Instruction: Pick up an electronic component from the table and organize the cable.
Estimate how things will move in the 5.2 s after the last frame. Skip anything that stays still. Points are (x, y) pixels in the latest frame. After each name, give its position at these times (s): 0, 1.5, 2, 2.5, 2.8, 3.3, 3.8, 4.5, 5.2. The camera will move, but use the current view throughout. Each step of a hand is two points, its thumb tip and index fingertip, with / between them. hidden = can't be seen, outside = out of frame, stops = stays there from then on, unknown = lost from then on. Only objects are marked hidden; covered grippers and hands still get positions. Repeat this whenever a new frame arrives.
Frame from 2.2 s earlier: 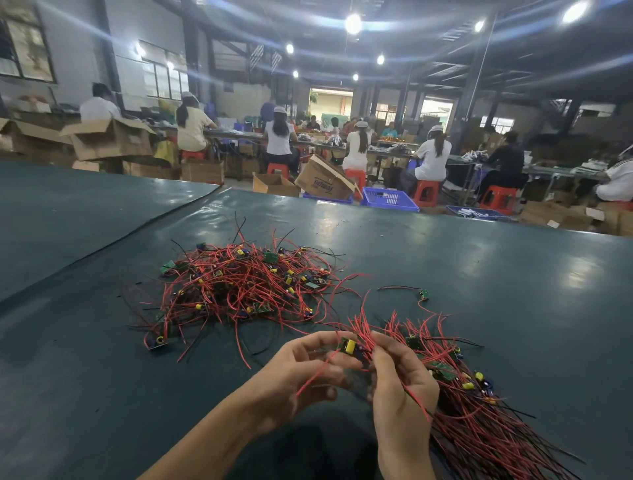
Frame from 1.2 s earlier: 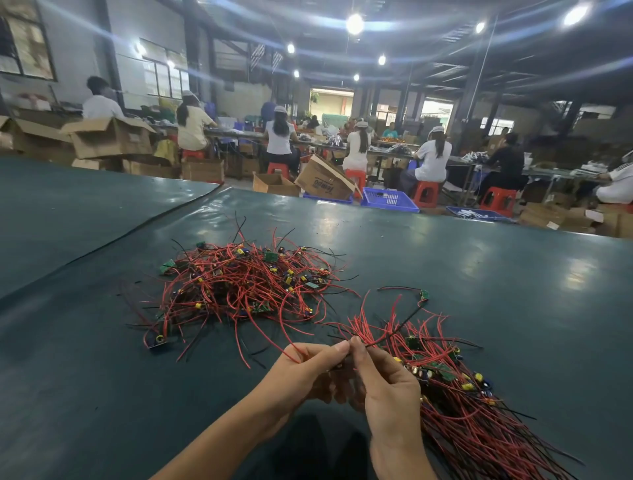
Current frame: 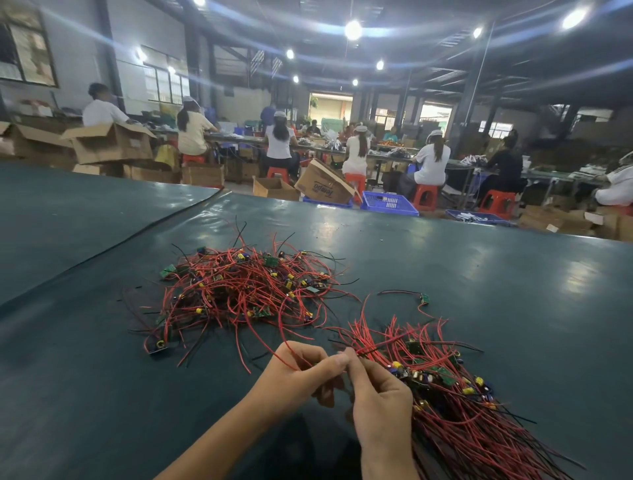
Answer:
small circuit board with red and black wires: (336, 368) (331, 363) (340, 360) (341, 363) (337, 365) (334, 355) (334, 368) (407, 352) (406, 360)
right hand: (344, 348)/(332, 356) (339, 349)/(321, 364) (347, 348)/(334, 360) (347, 347)/(338, 348) (396, 337)/(388, 339) (345, 344)/(326, 352) (408, 336)/(392, 340) (418, 348)/(397, 372) (408, 342)/(378, 351)

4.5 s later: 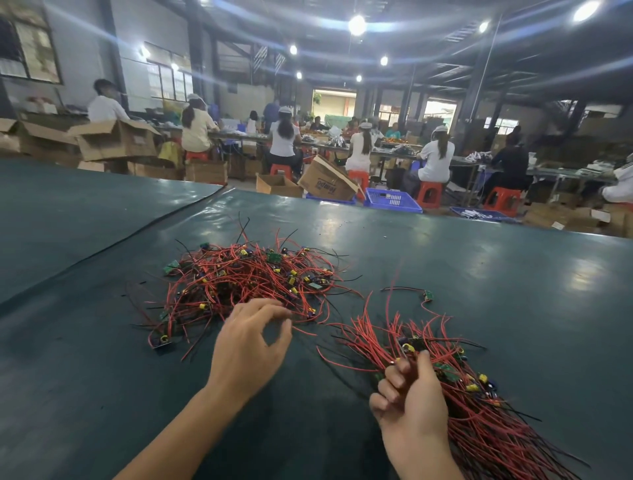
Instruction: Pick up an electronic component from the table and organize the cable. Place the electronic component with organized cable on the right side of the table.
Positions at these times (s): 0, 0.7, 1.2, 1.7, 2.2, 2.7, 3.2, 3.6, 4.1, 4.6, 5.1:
small circuit board with red and black wires: (264, 308) (264, 308) (264, 308) (263, 308) (325, 374) (315, 370) (321, 351) (312, 307) (330, 348) (341, 339) (337, 345)
left hand: (290, 320)/(290, 314) (266, 331)/(267, 319) (283, 338)/(277, 342) (276, 341)/(268, 340) (345, 374)/(347, 381) (332, 364)/(337, 386) (321, 333)/(331, 374) (301, 309)/(308, 304) (342, 347)/(351, 338) (341, 348)/(334, 326) (349, 351)/(352, 344)
right hand: (422, 344)/(401, 367) (412, 338)/(382, 347) (410, 337)/(379, 348) (408, 336)/(378, 347) (344, 342)/(338, 332) (345, 358)/(341, 350) (360, 345)/(362, 332) (364, 337)/(392, 323) (340, 351)/(342, 333) (359, 340)/(357, 349) (360, 340)/(339, 342)

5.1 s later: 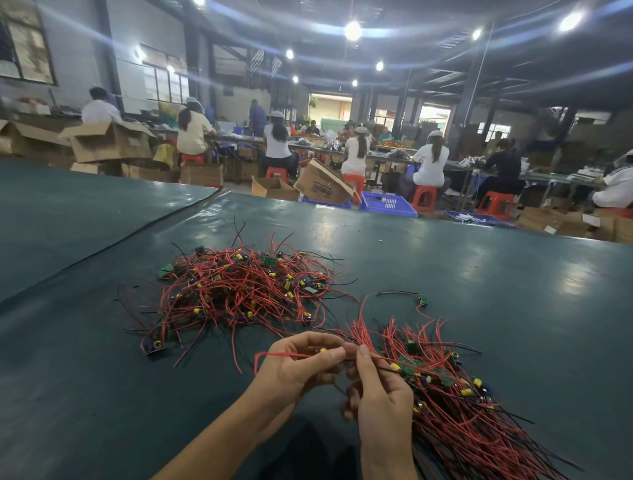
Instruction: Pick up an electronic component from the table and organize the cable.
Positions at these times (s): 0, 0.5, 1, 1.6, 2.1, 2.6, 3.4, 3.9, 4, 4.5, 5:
small circuit board with red and black wires: (331, 352) (334, 352) (334, 351) (318, 357) (328, 360) (319, 355) (331, 361) (322, 349) (326, 341) (302, 317) (339, 381)
left hand: (344, 357)/(347, 350) (354, 356)/(346, 340) (353, 349)/(352, 371) (351, 343)/(337, 379) (354, 350)/(349, 384) (347, 343)/(345, 377) (358, 350)/(354, 388) (343, 343)/(345, 359) (340, 342)/(345, 352) (298, 304)/(321, 324) (348, 341)/(345, 400)
right hand: (355, 345)/(334, 347) (349, 346)/(331, 366) (351, 347)/(337, 362) (349, 348)/(333, 376) (411, 337)/(392, 344) (369, 338)/(355, 347) (423, 342)/(408, 345) (424, 341)/(408, 344) (424, 341)/(408, 346) (411, 335)/(388, 349) (343, 351)/(317, 371)

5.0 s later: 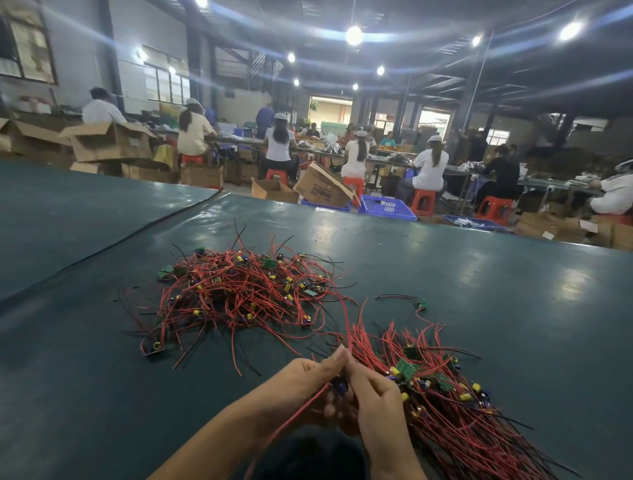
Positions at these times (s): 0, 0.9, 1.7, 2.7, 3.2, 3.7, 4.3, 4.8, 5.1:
small circuit board with red and black wires: (339, 386) (345, 367) (336, 345) (345, 351) (329, 336) (333, 344) (341, 355) (427, 356) (435, 372)
left hand: (348, 345)/(345, 405) (353, 360)/(356, 371) (336, 336)/(340, 354) (348, 349)/(349, 369) (330, 331)/(340, 344) (336, 338)/(341, 354) (338, 333)/(343, 384) (273, 338)/(265, 316) (257, 344)/(247, 327)
right hand: (343, 355)/(317, 375) (356, 348)/(340, 345) (422, 343)/(405, 342) (405, 343)/(393, 345) (394, 343)/(372, 350) (316, 379)/(313, 375) (330, 359)/(318, 368) (411, 358)/(410, 353) (420, 361)/(415, 366)

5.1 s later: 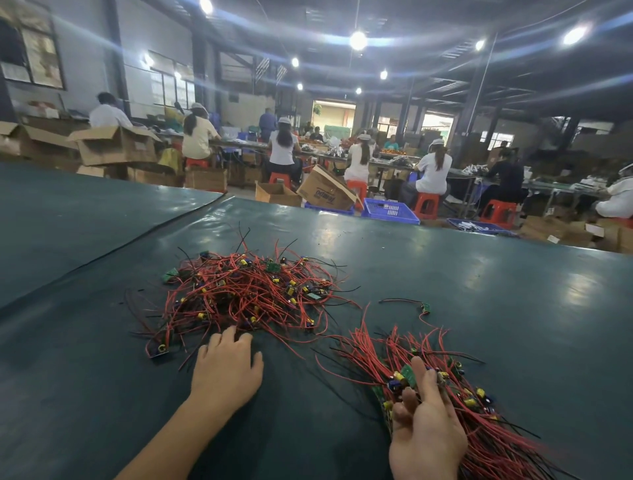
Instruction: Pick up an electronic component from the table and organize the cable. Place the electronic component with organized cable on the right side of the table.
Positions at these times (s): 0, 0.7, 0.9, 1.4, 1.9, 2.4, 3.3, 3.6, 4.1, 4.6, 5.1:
small circuit board with red and black wires: (254, 321) (281, 332) (304, 342) (335, 328) (351, 347) (338, 367) (341, 365) (335, 366) (335, 369) (321, 355) (332, 363)
left hand: (261, 347)/(250, 330) (253, 343)/(262, 338) (275, 342)/(285, 344) (320, 339)/(314, 329) (327, 368)/(328, 351) (333, 381)/(339, 363) (338, 348)/(351, 358) (324, 339)/(345, 361) (337, 348)/(335, 387) (325, 332)/(335, 368) (353, 363)/(340, 384)
right hand: (424, 366)/(419, 370) (441, 356)/(422, 369) (426, 354)/(413, 365) (362, 359)/(379, 338) (339, 365)/(364, 324) (336, 380)/(329, 347) (348, 358)/(338, 356) (352, 357)/(339, 365) (366, 353)/(353, 354) (409, 346)/(396, 346) (361, 349)/(346, 355)

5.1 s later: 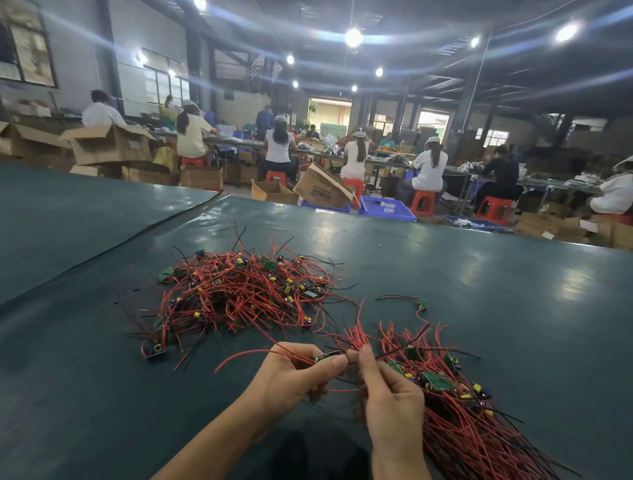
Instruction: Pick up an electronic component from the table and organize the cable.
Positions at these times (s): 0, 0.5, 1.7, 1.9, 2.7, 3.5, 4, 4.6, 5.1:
small circuit board with red and black wires: (329, 358) (311, 333) (320, 353) (329, 362) (352, 367) (358, 366) stops
left hand: (351, 359)/(338, 380) (330, 334)/(320, 353) (324, 330)/(336, 371) (333, 339)/(341, 384) (349, 354)/(356, 370) (354, 360)/(351, 363) (348, 359)/(344, 372) (347, 358)/(344, 367) (350, 359)/(347, 375)
right hand: (359, 345)/(343, 351) (419, 340)/(397, 337) (341, 352)/(317, 369) (348, 353)/(331, 357) (370, 349)/(365, 344) (370, 347)/(360, 357) (410, 345)/(400, 345) (364, 345)/(344, 363) (371, 345)/(356, 352)

